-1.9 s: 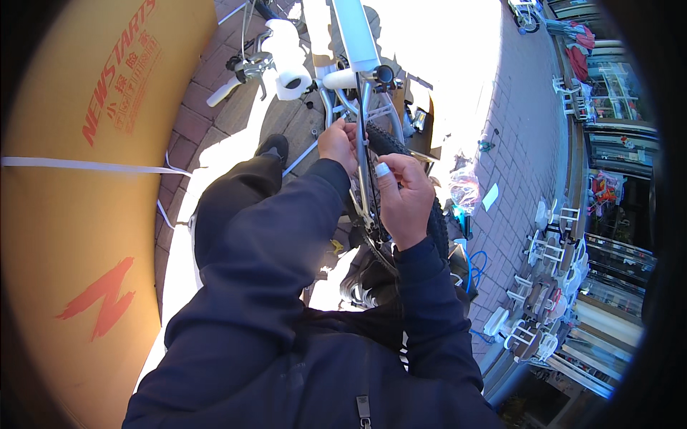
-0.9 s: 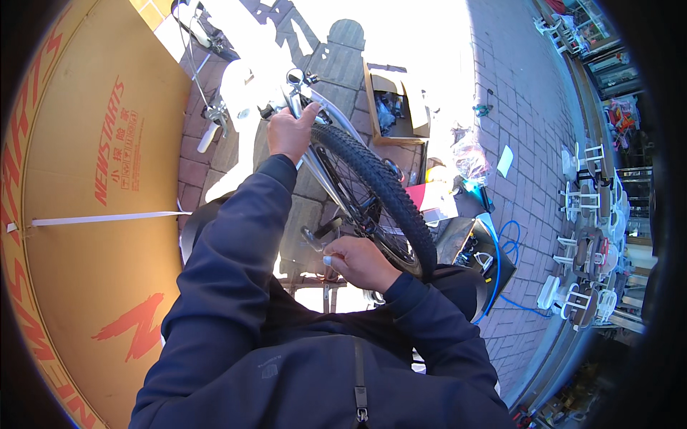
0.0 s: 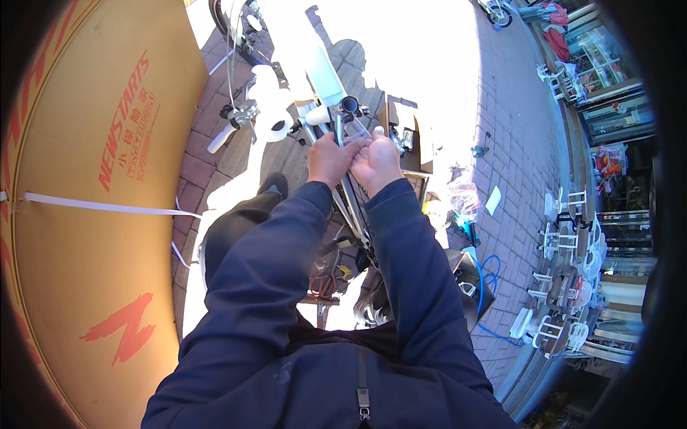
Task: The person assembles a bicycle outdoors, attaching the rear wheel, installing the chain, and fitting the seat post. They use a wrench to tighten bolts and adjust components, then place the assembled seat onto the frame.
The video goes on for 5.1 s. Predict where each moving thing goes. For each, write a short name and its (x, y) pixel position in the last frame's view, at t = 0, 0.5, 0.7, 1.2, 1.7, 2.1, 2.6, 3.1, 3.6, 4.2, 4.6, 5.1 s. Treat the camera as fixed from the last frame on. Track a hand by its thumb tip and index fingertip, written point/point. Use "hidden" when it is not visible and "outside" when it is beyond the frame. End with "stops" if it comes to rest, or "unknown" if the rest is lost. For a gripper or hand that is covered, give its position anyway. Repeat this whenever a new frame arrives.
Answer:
black plastic bicycle fender: hidden hidden hidden hidden hidden hidden (354, 112) (324, 134) (362, 105) (491, 177) (528, 236) (443, 46)
left hand: (361, 142)/(344, 149) (354, 150)/(346, 155) (342, 156)/(360, 164) (330, 88)/(342, 105) (305, 75)/(312, 86) (309, 73)/(313, 85) (336, 117)/(329, 102) (334, 130)/(328, 116) (337, 128)/(333, 116) (347, 87)/(358, 134) (369, 136)/(374, 159) (373, 125)/(391, 136)
right hand: (379, 131)/(359, 130) (393, 151)/(361, 149) (378, 159)/(351, 167) (322, 286)/(328, 291) (320, 299)/(329, 299) (329, 290)/(321, 268) (372, 155)/(374, 159) (322, 185)/(326, 187) (369, 140)/(365, 143) (517, 208)/(518, 198) (558, 233)/(569, 225) (489, 186)/(494, 170)

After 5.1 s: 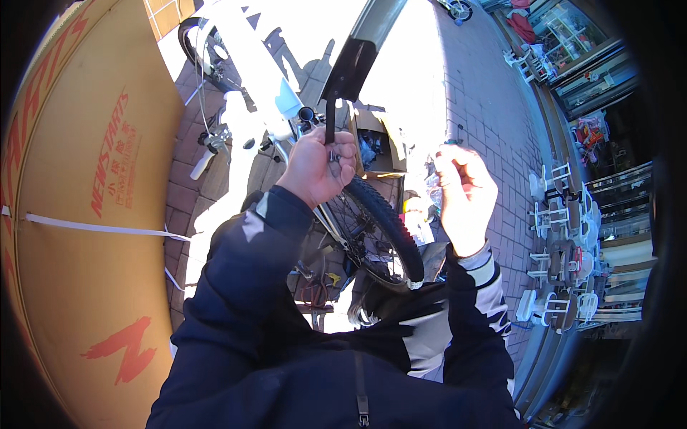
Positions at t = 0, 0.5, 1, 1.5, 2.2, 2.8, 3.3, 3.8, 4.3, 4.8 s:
black plastic bicycle fender: (362, 41) (328, 50) (325, 42) (361, 61) (331, 67) (381, 77) (406, 72) (401, 59) (430, 85) (467, 160)
black metal mounting bracket: hidden hidden hidden hidden hidden (387, 158) (402, 155) (417, 132) (452, 180) (444, 271)
left hand: (330, 128)/(346, 135) (322, 123)/(350, 129) (305, 120)/(316, 137) (309, 128)/(322, 144) (289, 141)/(301, 150) (301, 139)/(315, 153) (323, 129)/(331, 148) (322, 124)/(330, 143) (341, 130)/(368, 144) (338, 113)/(352, 139)
right hand: (445, 163)/(447, 146) (372, 156)/(368, 144) (399, 187)/(401, 186) (384, 187)/(384, 185) (371, 184)/(369, 181) (397, 163)/(396, 163) (417, 151)/(412, 149) (432, 121)/(426, 120) (479, 167)/(480, 166) (475, 272)/(476, 252)

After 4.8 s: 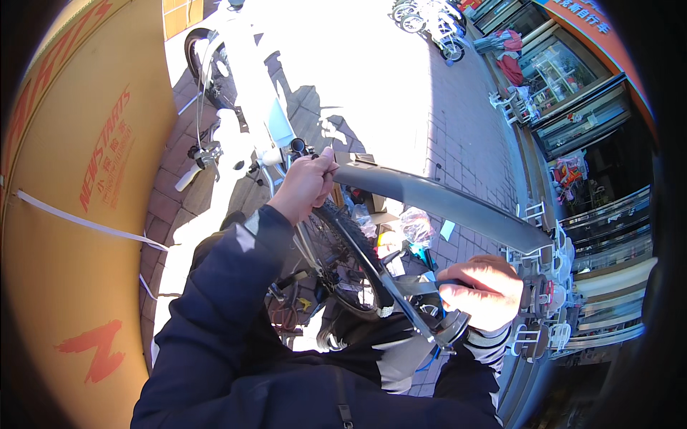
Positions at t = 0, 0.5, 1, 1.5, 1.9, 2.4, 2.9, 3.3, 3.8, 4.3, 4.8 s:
black plastic bicycle fender: (440, 202) (342, 278) (354, 273) (353, 276) (360, 281) (353, 292) (357, 296) (352, 288) stops
black metal mounting bracket: (413, 298) (411, 286) (391, 277) (395, 281) (400, 275) (386, 292) (383, 292) (377, 284) (374, 279) stops
small silver bolts with washers: hidden hidden hidden hidden hidden hidden (306, 178) (323, 179) (314, 173) (331, 178) (323, 173)
left hand: (327, 148)/(337, 173) (346, 199)/(353, 211) (343, 167)/(358, 200) (346, 169)/(349, 191) (352, 184)/(357, 201) (362, 217)/(361, 225) (302, 162)/(318, 163) (317, 169)/(333, 166) (310, 158)/(325, 158) (321, 168)/(340, 165) (319, 171)/(336, 161)
right hand: (442, 298)/(443, 281) (430, 289)/(424, 276) (402, 291)/(394, 289) (423, 303)/(428, 270) (377, 224)/(363, 218) (359, 241)/(351, 241) (373, 235)/(366, 235) (366, 225)/(360, 225) (362, 220)/(355, 219) stops

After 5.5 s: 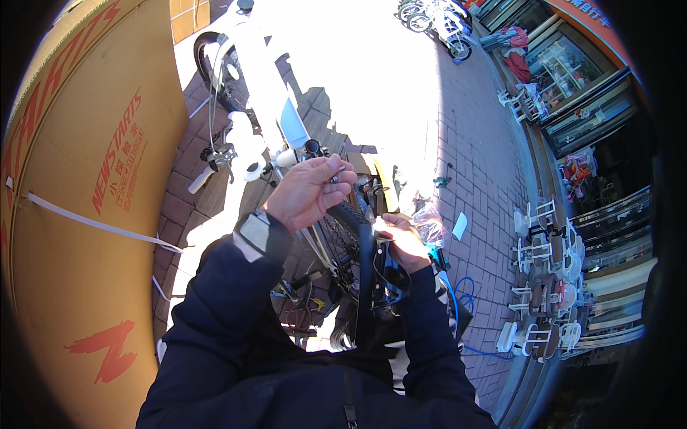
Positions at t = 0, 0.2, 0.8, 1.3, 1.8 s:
small silver bolts with washers: (336, 175) (323, 152) hidden hidden hidden
left hand: (328, 156)/(344, 165) (314, 150)/(328, 156) (304, 174)/(308, 176) (315, 170)/(316, 180) (318, 170)/(320, 178)
right hand: (377, 219)/(373, 221) (377, 220)/(371, 221) (375, 225)/(372, 225) (375, 229)/(370, 231) (371, 229)/(370, 235)

